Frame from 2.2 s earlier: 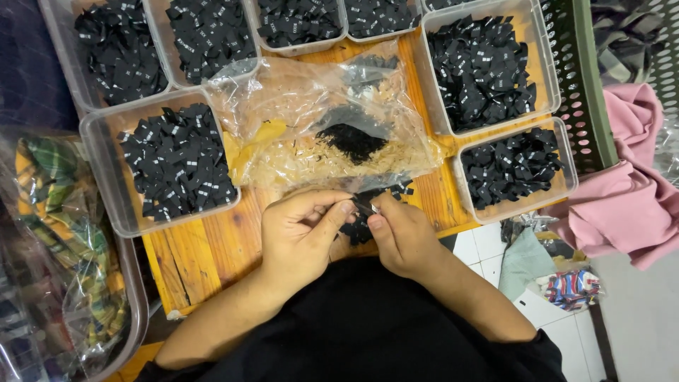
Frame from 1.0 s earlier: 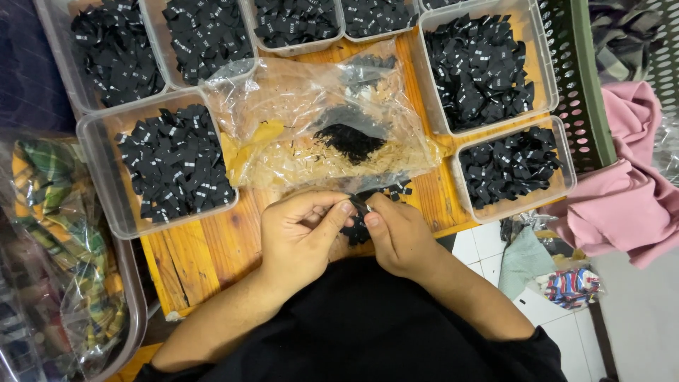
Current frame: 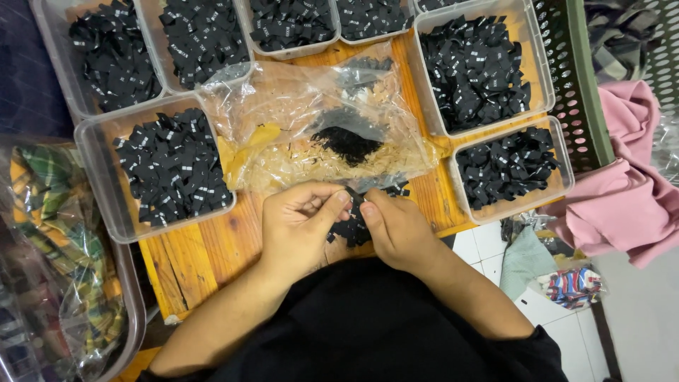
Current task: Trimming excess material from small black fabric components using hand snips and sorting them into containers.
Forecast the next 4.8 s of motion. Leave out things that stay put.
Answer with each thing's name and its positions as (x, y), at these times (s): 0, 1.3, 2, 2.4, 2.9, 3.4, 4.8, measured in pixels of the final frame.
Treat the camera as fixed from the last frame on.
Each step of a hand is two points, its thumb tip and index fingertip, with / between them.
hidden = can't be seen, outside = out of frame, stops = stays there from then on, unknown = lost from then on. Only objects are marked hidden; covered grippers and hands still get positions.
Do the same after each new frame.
pink-handled thread snips: (360, 198) (385, 190) (394, 194) (413, 192) (419, 193) (417, 195) (416, 214)
small black fabric label: (349, 191) (335, 191) hidden hidden hidden hidden hidden
left hand: (343, 193)/(347, 190) (316, 201)/(334, 183) (182, 71)/(170, 54) (237, 121)/(248, 119) (357, 247)/(361, 231) (356, 242)/(355, 235) (360, 219)/(366, 212)
right hand: (368, 203)/(366, 218) (398, 191)/(385, 220) (401, 200)/(395, 225) (421, 198)/(416, 221) (427, 193)/(408, 219) (426, 196)/(402, 218) (428, 213)/(404, 235)

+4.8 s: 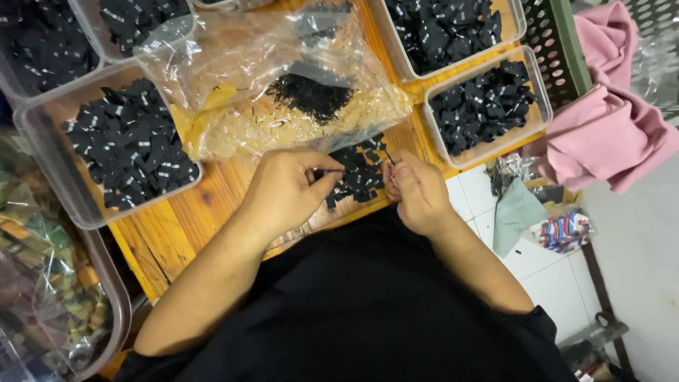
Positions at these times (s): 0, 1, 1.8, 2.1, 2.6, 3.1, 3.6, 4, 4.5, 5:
pink-handled thread snips: (392, 162) (377, 176) (371, 172) (361, 177) (360, 176) (358, 175) (358, 176) (359, 176) (358, 174) (363, 183)
small black fabric label: (342, 173) (348, 190) (343, 165) (344, 165) (344, 167) (342, 166) (343, 167) (344, 167) (343, 165) (350, 173)
left hand: (334, 175)/(339, 166) (340, 191)/(348, 138) (337, 168)/(342, 162) (338, 167)/(342, 162) (338, 167)/(342, 166) (336, 166)/(340, 167) (336, 165)/(341, 167) (337, 168)/(342, 170) (337, 165)/(342, 167) (345, 176)/(352, 177)
right hand: (402, 158)/(381, 186) (355, 180)/(357, 176) (378, 173)/(365, 190) (366, 179)/(357, 182) (367, 179)/(360, 187) (366, 179)/(360, 188) (365, 177)/(360, 191) (365, 178)/(363, 190) (363, 174)/(365, 192) (367, 184)/(367, 203)

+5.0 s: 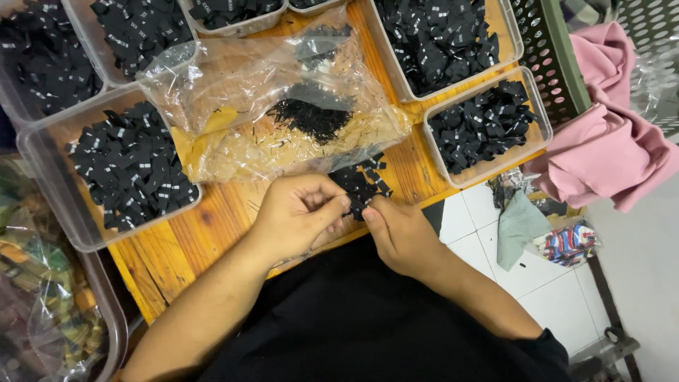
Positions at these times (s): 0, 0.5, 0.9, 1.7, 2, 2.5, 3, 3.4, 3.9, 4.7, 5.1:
pink-handled thread snips: (364, 206) (333, 164) (328, 149) (357, 167) (358, 160) (348, 162) (341, 169) (332, 169) (329, 167) (319, 156) (317, 155)
small black fabric label: (350, 197) (321, 156) (313, 144) (315, 153) (299, 153) (303, 156) (309, 158) (312, 159) (313, 158) (303, 148) (301, 146)
left hand: (345, 200)/(353, 201) (313, 159)/(318, 160) (302, 144)/(311, 143) (309, 157)/(311, 144) (301, 158)/(299, 136) (298, 159)/(297, 148) (305, 160)/(289, 142) (308, 163)/(289, 139) (308, 161)/(286, 140) (302, 151)/(280, 138) (301, 151)/(280, 137)
right hand: (368, 208)/(368, 226) (340, 164)/(354, 192) (334, 145)/(345, 176) (351, 176)/(367, 178) (357, 169)/(366, 170) (358, 170)/(353, 180) (354, 174)/(347, 189) (343, 176)/(340, 186) (341, 171)/(338, 185) (331, 157)/(336, 180) (328, 156)/(336, 180)

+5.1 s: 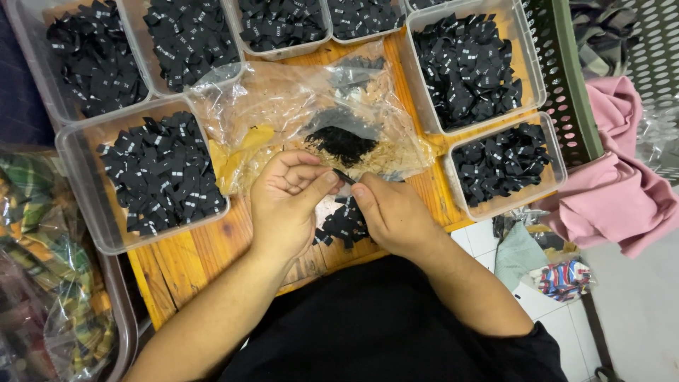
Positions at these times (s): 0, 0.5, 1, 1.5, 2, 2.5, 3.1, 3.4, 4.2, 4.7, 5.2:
pink-handled thread snips: (348, 179) (348, 180) (358, 178) (371, 186) (379, 183) (376, 192) (376, 200) (380, 202) (389, 192) (384, 194) (377, 194)
small black fabric label: (336, 171) (337, 172) (335, 169) (314, 164) (310, 162) (300, 160) hidden hidden hidden hidden hidden
left hand: (336, 175)/(316, 160) (336, 174)/(317, 159) (331, 174)/(319, 160) (305, 172)/(295, 166) (302, 173)/(289, 162) (293, 171)/(276, 149) (187, 66)/(156, 43) (224, 13)/outside (321, 244)/(329, 230) (319, 244)/(318, 234) (324, 201)/(324, 178)
right hand: (359, 182)/(363, 204) (360, 183)/(364, 203) (363, 188)/(371, 193) (361, 199)/(376, 171) (374, 185)/(366, 149) (363, 197)/(362, 153) (359, 212)/(364, 164) (362, 213)/(363, 171) (374, 203)/(367, 183) (379, 202)/(363, 190) (390, 194)/(366, 209)

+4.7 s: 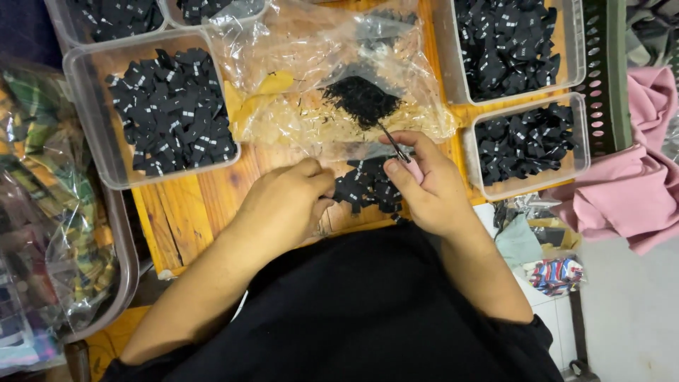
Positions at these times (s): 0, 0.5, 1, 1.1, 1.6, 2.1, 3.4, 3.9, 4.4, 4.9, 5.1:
pink-handled thread snips: (404, 157) (397, 156) (384, 158) (385, 156) (379, 158) (376, 159) (372, 160) (371, 157) (366, 154) (363, 145) (368, 135)
small black fabric label: hidden (343, 148) (355, 138) (357, 141) (360, 143) (363, 147) (363, 148) (362, 146) (358, 145) (353, 137) (353, 131)
left hand: (329, 204)/(329, 194) (343, 155)/(345, 130) (356, 148)/(350, 123) (356, 148)/(354, 129) (353, 146)/(357, 134) (358, 152)/(362, 144) (356, 153)/(358, 145) (357, 149)/(357, 143) (353, 148)/(354, 144) (348, 140)/(350, 138) (345, 134)/(350, 127)
right hand: (398, 164)/(382, 151) (413, 156)/(383, 172) (393, 161)/(375, 164) (393, 158)/(378, 158) (391, 163)/(380, 171) (384, 164)/(379, 169) (385, 163)/(378, 177) (384, 160)/(379, 176) (381, 155)/(379, 175) (377, 144)/(378, 171) (381, 138)/(381, 163)

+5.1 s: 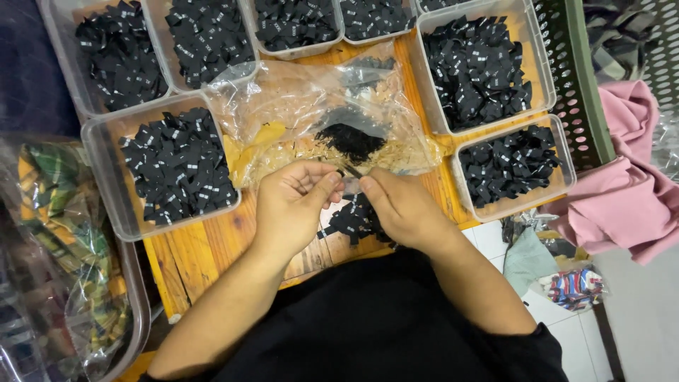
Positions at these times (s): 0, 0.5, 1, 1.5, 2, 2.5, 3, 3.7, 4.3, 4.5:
pink-handled thread snips: (355, 174) (376, 175) (392, 184) (387, 188) (366, 194) (364, 197) (362, 195) (372, 177) (371, 175) (377, 176)
small black fabric label: (341, 173) (334, 168) (353, 183) (357, 187) (348, 188) (348, 192) (347, 191) (343, 177) (336, 172) (334, 175)
left hand: (333, 176)/(337, 169) (333, 176)/(333, 152) (349, 190)/(347, 169) (353, 191)/(356, 181) (341, 190)/(345, 188) (343, 193)/(345, 192) (341, 190)/(344, 190) (334, 180)/(342, 171) (332, 177)/(338, 163) (333, 174)/(335, 164)
right hand: (367, 176)/(371, 198) (384, 183)/(379, 196) (363, 188)/(366, 177) (366, 187)/(365, 184) (378, 199)/(372, 206) (371, 202)/(371, 208) (370, 201)/(373, 208) (386, 181)/(373, 196) (384, 174)/(368, 202) (392, 176)/(374, 200)

